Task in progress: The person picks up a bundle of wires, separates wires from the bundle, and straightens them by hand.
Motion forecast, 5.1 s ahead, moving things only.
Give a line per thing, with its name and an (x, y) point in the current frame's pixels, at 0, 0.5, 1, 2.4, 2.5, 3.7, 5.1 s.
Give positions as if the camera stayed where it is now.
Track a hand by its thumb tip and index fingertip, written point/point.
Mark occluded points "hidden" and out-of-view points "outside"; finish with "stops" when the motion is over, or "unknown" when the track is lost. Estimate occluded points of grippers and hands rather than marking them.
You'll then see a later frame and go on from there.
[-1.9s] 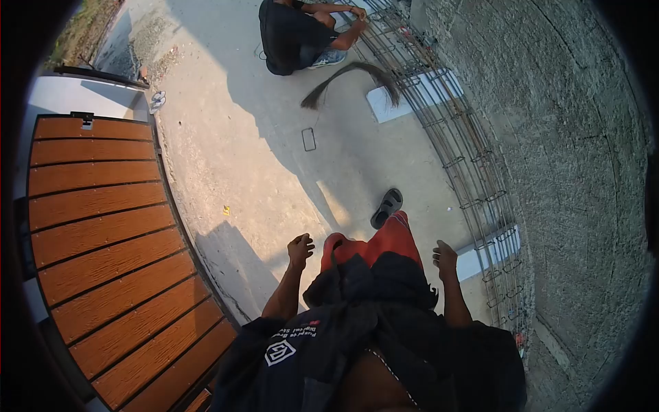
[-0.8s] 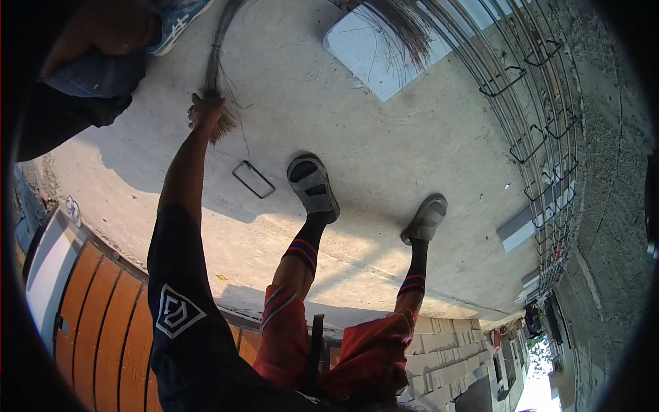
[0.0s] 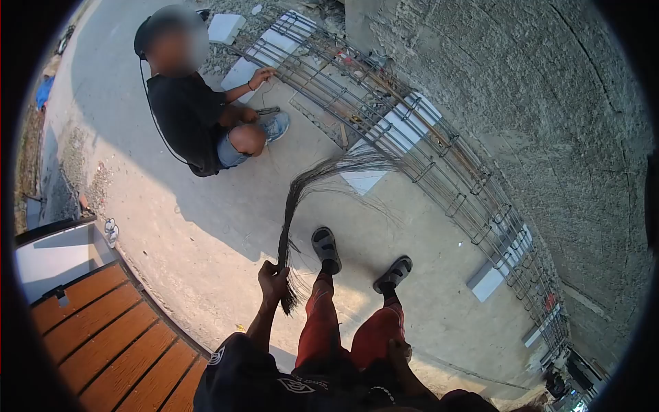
large bundle of tie wires: (299, 185) (405, 290) (553, 236) hidden hidden outside outside
rectangular steel stirrup: (318, 225) (374, 187) hidden (557, 375) (501, 251) (423, 226) (501, 308)
left hand: (286, 269)/(278, 272) (378, 394)/(376, 398) (524, 395)/(528, 359) (515, 358)/(524, 360) (513, 296)/(518, 307) (463, 253)/(456, 263) (515, 324)/(513, 324)
right hand: (390, 341)/(393, 343) (464, 302)/(447, 301) (573, 401)/(580, 379) unknown

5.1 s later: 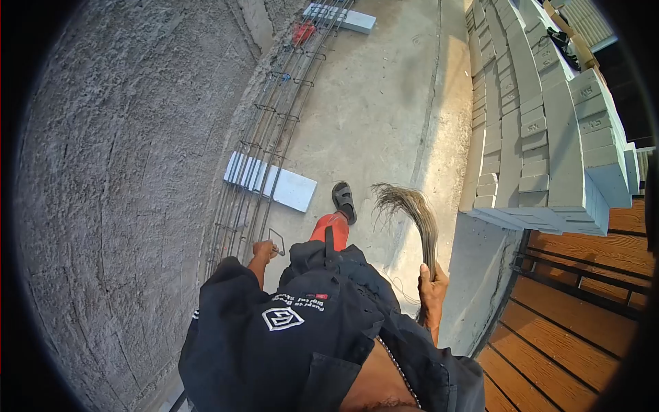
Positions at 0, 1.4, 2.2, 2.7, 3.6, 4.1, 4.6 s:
large bundle of tie wires: (427, 232) (248, 246) (256, 377) (275, 378) (258, 369) (250, 328) (271, 356)
rectangular steel stirrup: (276, 242) hidden (274, 225) stops
small bunch of thin wire strands: hidden (313, 241) (230, 411) (259, 397) (298, 374) (184, 320) (208, 248)
left hand: (272, 242)/(273, 243) (272, 242)/(258, 232) (292, 384)/(281, 369) (290, 376)/(291, 369) (279, 367)/(278, 361) (308, 334)/(302, 331) (283, 356)/(288, 352)
right hand: (423, 265)/(424, 258) (263, 218)/(277, 233) outside unknown

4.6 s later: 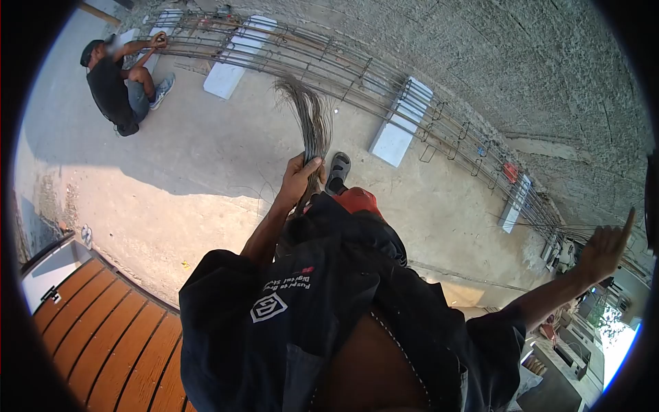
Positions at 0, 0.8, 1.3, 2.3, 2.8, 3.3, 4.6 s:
large bundle of tie wires: (314, 139) (339, 112) (318, 100) (327, 98) (314, 97) (303, 100) (275, 175)
small bunch of thin wire strands: (561, 228) (381, 158) (381, 151) (364, 113) (356, 136) (326, 124) (628, 182)
left hand: (319, 159)/(323, 165) (365, 146)/(365, 150) (356, 124)/(357, 131) (359, 133)/(351, 130) (339, 139)/(335, 132) (327, 145)/(320, 139) (248, 203)/(243, 209)
right hand: (628, 232)/(629, 209) (396, 142)/(395, 146) (405, 127)/(397, 134) (363, 132)/(361, 130) (365, 138)/(365, 144) (326, 135)/(331, 134) (648, 181)/(643, 181)

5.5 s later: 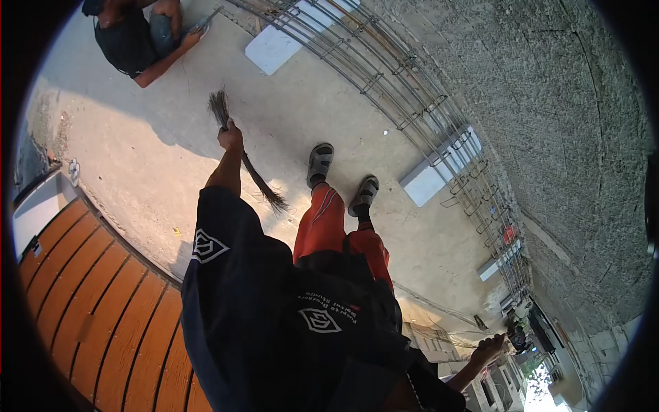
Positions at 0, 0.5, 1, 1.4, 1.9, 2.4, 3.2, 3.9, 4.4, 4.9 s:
large bundle of tie wires: (245, 160) (292, 42) (304, 64) stops
small bunch of thin wire strands: (514, 335) (455, 304) (486, 362) (472, 358) (468, 356) (491, 352) (498, 356) (502, 363) (503, 343) hidden
left hand: (232, 119)/(229, 128) (356, 112)/(354, 116) (495, 356)/(482, 352) (475, 366)/(471, 363) (491, 345)/(481, 354) (510, 348)/(503, 352) (518, 347)/(517, 348) (520, 362)/(519, 361) (504, 345)/(502, 342) (491, 334)/(488, 334)
right hand: (506, 334)/(496, 340) (494, 329)/(482, 332) (482, 367)/(472, 361) (454, 366)/(445, 365) (456, 359)/(453, 357) (472, 356)/(469, 355) (485, 363)/(483, 361) (480, 367)/(479, 366) (442, 395)/(437, 397) (446, 392)/(444, 391)

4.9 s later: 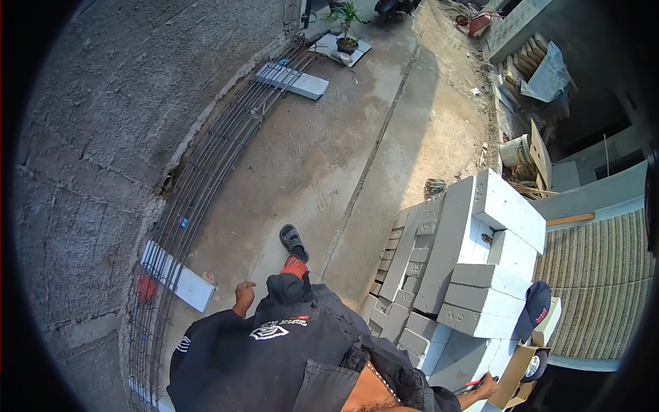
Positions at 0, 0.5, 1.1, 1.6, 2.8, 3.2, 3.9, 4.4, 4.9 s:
small bunch of thin wire strands: hidden hidden (235, 122) (240, 95) (157, 125) (125, 174) (122, 116) (126, 105) (117, 153)
red-handled cutting pliers: (480, 383) (458, 312) (294, 93) (253, 74) (179, 62) (175, 52) (138, 66) (152, 46) (188, 39)
left hand: (248, 280)/(254, 286) (285, 138)/(279, 148) (277, 105)/(278, 109) (237, 91)/(240, 96) (138, 180)/(146, 178) (120, 200)/(127, 195) (123, 169)/(129, 167) (127, 169)/(132, 166) (121, 169)/(127, 168)
right hand: (484, 366)/(480, 369) (465, 300)/(461, 291) (296, 102)/(286, 100) (262, 74)/(254, 78) (175, 68)/(177, 73) (170, 59)/(173, 62) (131, 75)/(131, 72) (146, 42)/(146, 49) (179, 37)/(183, 43)

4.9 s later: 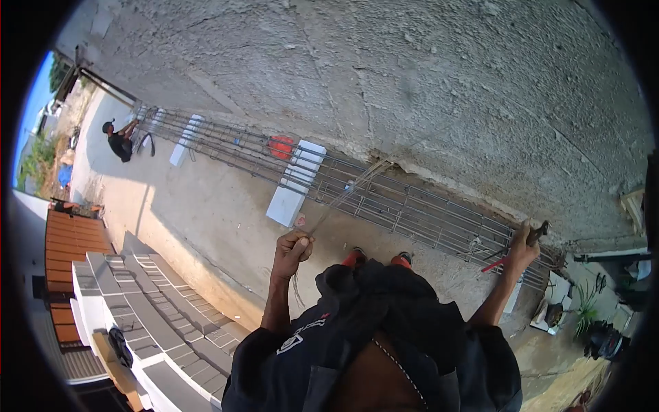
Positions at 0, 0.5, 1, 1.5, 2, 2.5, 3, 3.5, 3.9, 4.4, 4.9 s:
small bunch of thin wire strands: (335, 206) (326, 186) (383, 250) (392, 252) (395, 254) (415, 263) (416, 262) (408, 261) (408, 264) (399, 262) (404, 259)
red-handled cutting pliers: (520, 247) (421, 207) (423, 260) (428, 263) (427, 260) (446, 266) (445, 267) (438, 262) (434, 262) (425, 266) (424, 267)
left hand: (306, 239)/(313, 240) (278, 172)/(284, 159) (356, 239)/(359, 234) (376, 246)/(380, 233) (382, 248)/(382, 246) (408, 262)/(411, 250) (412, 257)/(414, 245) (403, 254)/(406, 238) (399, 255)/(403, 241) (382, 251)/(387, 241) (396, 250)/(400, 245)
right hand: (528, 222)/(519, 230) (389, 198)/(396, 194) (422, 268)/(424, 262) (412, 269)/(413, 269) (413, 269)/(414, 268) (430, 274)/(431, 274) (429, 271)/(429, 271) (420, 265)/(421, 268) (419, 265)/(420, 267) (417, 269)/(419, 272) (421, 271)/(425, 271)

